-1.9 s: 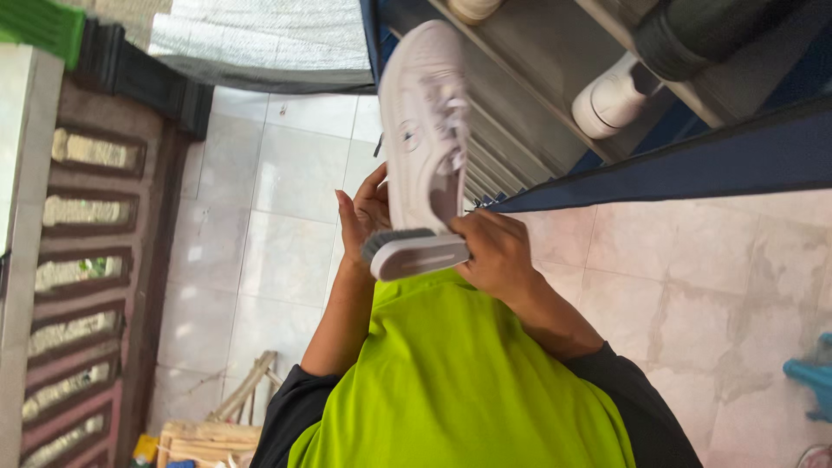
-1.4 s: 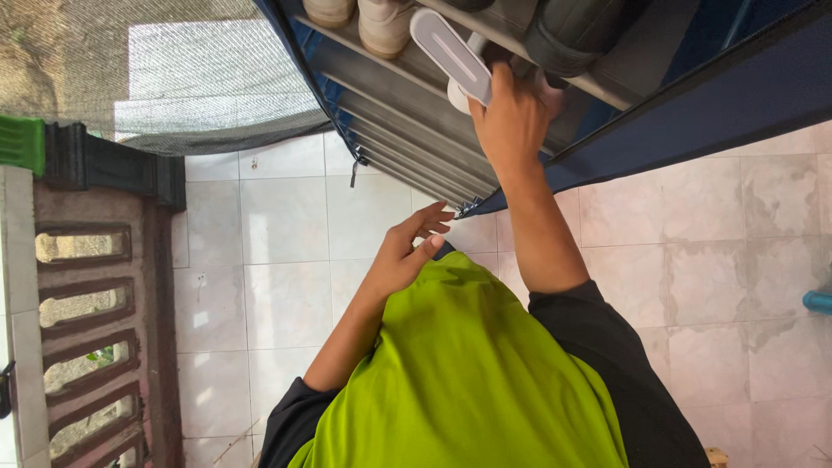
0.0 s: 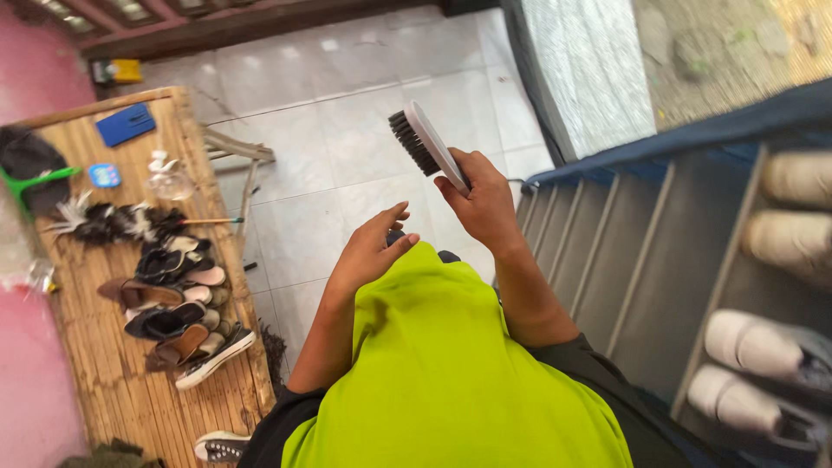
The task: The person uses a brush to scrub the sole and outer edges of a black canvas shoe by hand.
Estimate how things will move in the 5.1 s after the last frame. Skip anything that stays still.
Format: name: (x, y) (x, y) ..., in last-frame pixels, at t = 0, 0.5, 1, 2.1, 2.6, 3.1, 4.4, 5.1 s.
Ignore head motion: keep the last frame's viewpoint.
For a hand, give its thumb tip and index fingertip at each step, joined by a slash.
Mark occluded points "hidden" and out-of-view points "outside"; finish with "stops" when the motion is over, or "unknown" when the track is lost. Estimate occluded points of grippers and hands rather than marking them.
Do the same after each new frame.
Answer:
grey shoe brush with black bristles: (428, 146) (204, 163) (116, 209) outside outside outside (132, 124) (371, 74)
black canvas shoe with white toe cap: (217, 359) (217, 359) (217, 359) (184, 408) (194, 401) (188, 409) (185, 233) (325, 133)
left hand: (416, 237)/(404, 203) (260, 259)/(238, 229) (195, 279)/(172, 277) (173, 397)/(177, 409) (166, 399)/(169, 409) (171, 404)/(168, 413) (87, 266)/(148, 227) (303, 165)/(262, 122)
right hand: (437, 177)/(444, 149) (230, 195)/(231, 186) (144, 227)/(152, 222) (3, 416)/(2, 406) (14, 419)/(7, 409) (21, 415)/(14, 406) (142, 190)/(143, 169) (332, 115)/(354, 109)

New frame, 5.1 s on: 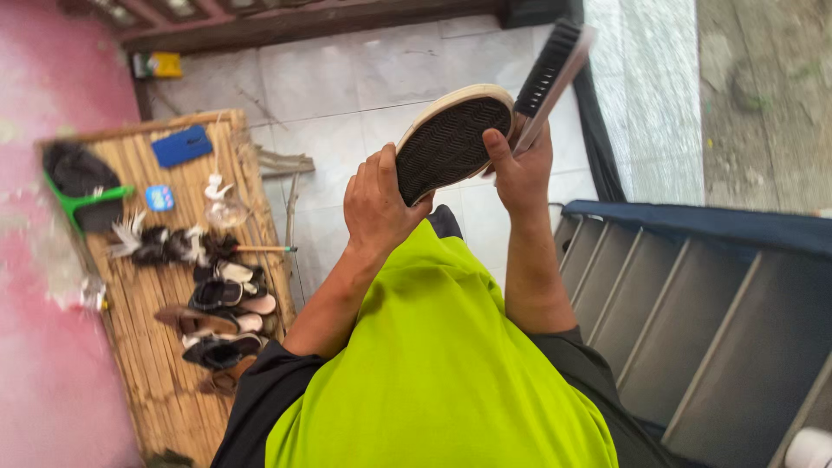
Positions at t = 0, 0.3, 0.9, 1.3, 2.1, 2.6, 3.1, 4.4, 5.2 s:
grey shoe brush with black bristles: (550, 81) (476, 149) (431, 160) (457, 142) (485, 153) (566, 174) (605, 160) (671, 163) (634, 144)
black canvas shoe with white toe cap: (446, 146) (477, 135) (463, 140) (422, 128) (471, 136) (544, 141) (562, 128) (583, 123) (569, 134)
left hand: (427, 190)/(391, 142) (435, 171)/(425, 118) (411, 165)/(417, 109) (382, 148)/(383, 94) (422, 157)/(435, 99) (486, 156)/(522, 99) (503, 146)/(538, 87) (523, 143)/(560, 80) (513, 151)/(547, 91)
right hand: (494, 135)/(507, 123) (476, 186)/(511, 184) (446, 183)/(477, 198) (431, 173)/(460, 188) (485, 188)/(526, 192) (574, 198)/(623, 200) (606, 193)/(657, 191) (630, 202)/(676, 208) (610, 182)/(656, 181)

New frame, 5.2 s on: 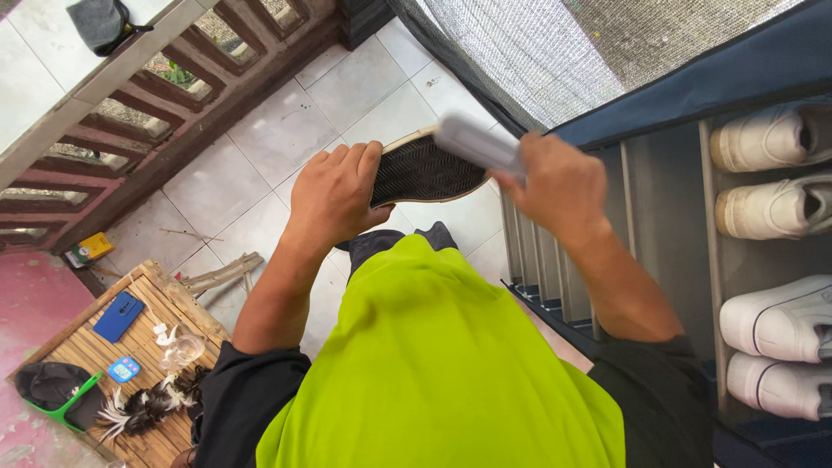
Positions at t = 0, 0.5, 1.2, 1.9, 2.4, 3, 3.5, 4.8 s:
grey shoe brush with black bristles: (481, 146) (481, 149) (449, 197) (483, 169) (469, 191) (466, 207) (439, 265) (485, 235)
black canvas shoe with white toe cap: (421, 169) (426, 175) (436, 174) (443, 190) (433, 170) (421, 185) (389, 251) (424, 239)
left hand: (386, 206)/(376, 148) (388, 211)/(382, 149) (393, 213)/(394, 155) (402, 212)/(407, 158) (395, 209)/(395, 152) (385, 224)/(380, 163) (356, 293)/(344, 239) (405, 284)/(377, 241)
right hand: (482, 187)/(518, 166) (482, 188)/(519, 168) (468, 216)/(501, 190) (491, 207)/(527, 184) (490, 214)/(521, 184) (483, 226)/(511, 201) (455, 285)/(482, 256) (510, 253)/(532, 221)

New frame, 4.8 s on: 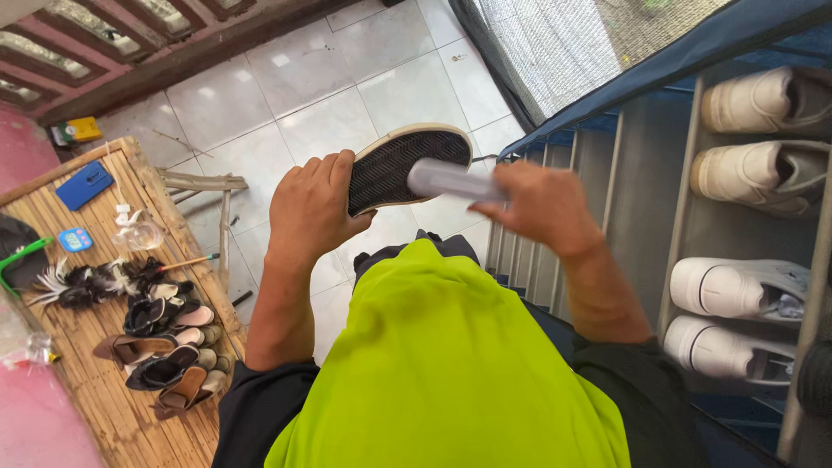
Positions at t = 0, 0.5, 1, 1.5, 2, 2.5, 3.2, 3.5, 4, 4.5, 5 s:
grey shoe brush with black bristles: (456, 183) (457, 189) (390, 197) (342, 209) (325, 236) (322, 215) (312, 268) (312, 261) (336, 238) (362, 220) (386, 222)
black canvas shoe with white toe cap: (397, 169) (385, 161) (328, 189) (291, 212) (278, 237) (282, 248) (296, 236) (289, 235) (280, 238) stops
left hand: (368, 211)/(350, 155) (350, 203)/(333, 145) (300, 225)/(282, 169) (267, 243)/(247, 193) (259, 274)/(235, 222) (257, 281)/(227, 233) (270, 271)/(246, 221) (263, 274)/(243, 223) (258, 276)/(233, 224) (254, 272)/(226, 222) (252, 267)/(220, 219)
right hand: (474, 206)/(503, 181) (471, 210)/(506, 186) (402, 222)/(436, 200) (358, 239)/(388, 213) (342, 259)/(371, 231) (336, 254)/(367, 225) (336, 271)/(358, 238) (335, 270)/(359, 240) (356, 252)/(387, 224) (376, 252)/(409, 231) (393, 260)/(427, 239)

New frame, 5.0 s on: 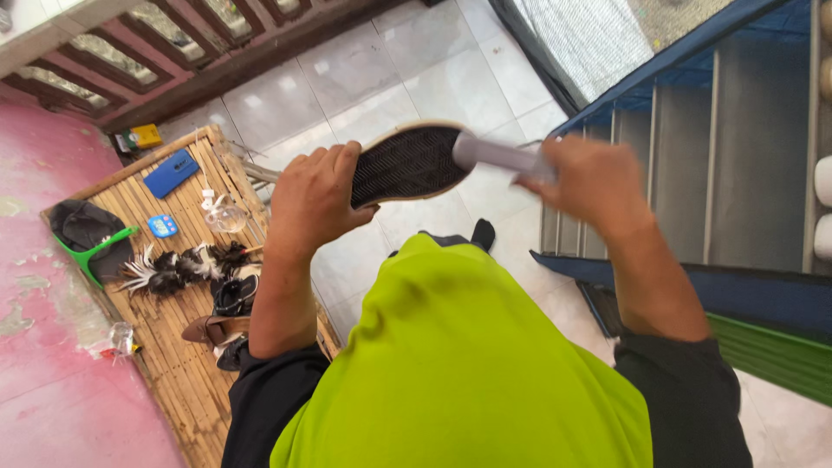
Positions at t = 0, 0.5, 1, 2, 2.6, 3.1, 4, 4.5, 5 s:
grey shoe brush with black bristles: (503, 156) (487, 139) (484, 105) (466, 186) (485, 123) (444, 176) (457, 154) (449, 175) (517, 119)
black canvas shoe with white toe cap: (406, 165) (420, 175) (424, 176) (395, 105) (420, 151) (432, 148) (425, 153) (430, 154) (451, 146)
left hand: (373, 206)/(355, 149) (383, 213)/(372, 159) (385, 215)/(377, 152) (428, 187)/(362, 129) (407, 210)/(375, 146) (409, 209)/(378, 146) (410, 209)/(377, 145) (409, 210)/(383, 148) (440, 206)/(409, 143)
right hand: (511, 192)/(544, 169) (488, 187)/(522, 167) (473, 159)/(494, 134) (449, 206)/(455, 185) (494, 153)/(524, 153) (461, 198)/(487, 191) (475, 173)/(502, 176) (452, 210)/(477, 194) (503, 154)/(532, 153)

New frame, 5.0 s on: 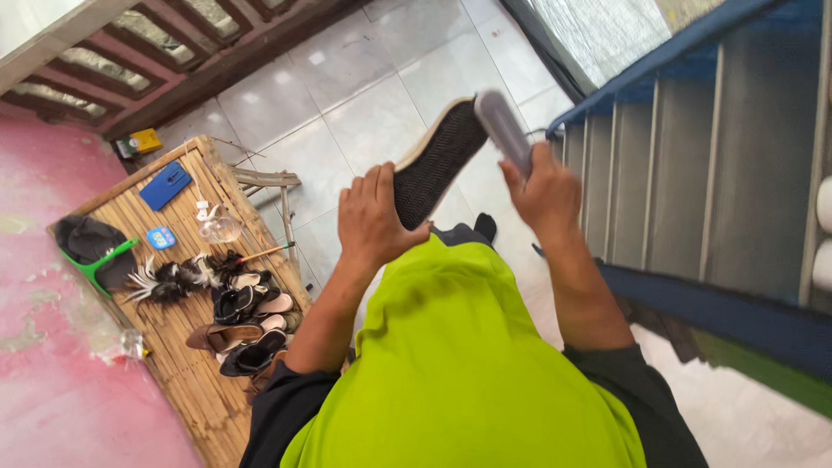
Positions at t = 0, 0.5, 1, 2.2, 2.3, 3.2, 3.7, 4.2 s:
grey shoe brush with black bristles: (503, 130) (470, 209) (485, 186) (291, 146) (272, 172) (265, 237) (299, 239) (357, 215)
black canvas shoe with white toe cap: (433, 162) (413, 118) (400, 104) (299, 220) (283, 237) (226, 271) (250, 243) (305, 207)
left hand: (425, 223)/(388, 162) (426, 179)/(418, 144) (427, 172)/(434, 133) (293, 287)/(330, 229) (281, 304)/(318, 245) (227, 339)/(262, 275) (238, 304)/(284, 253) (283, 265)/(332, 225)
right hand: (489, 167)/(519, 165) (480, 211)/(486, 190) (505, 188)/(496, 167) (322, 169)/(332, 138) (307, 194)/(316, 162) (297, 257)/(303, 221) (324, 259)/(332, 228) (375, 244)/(390, 215)

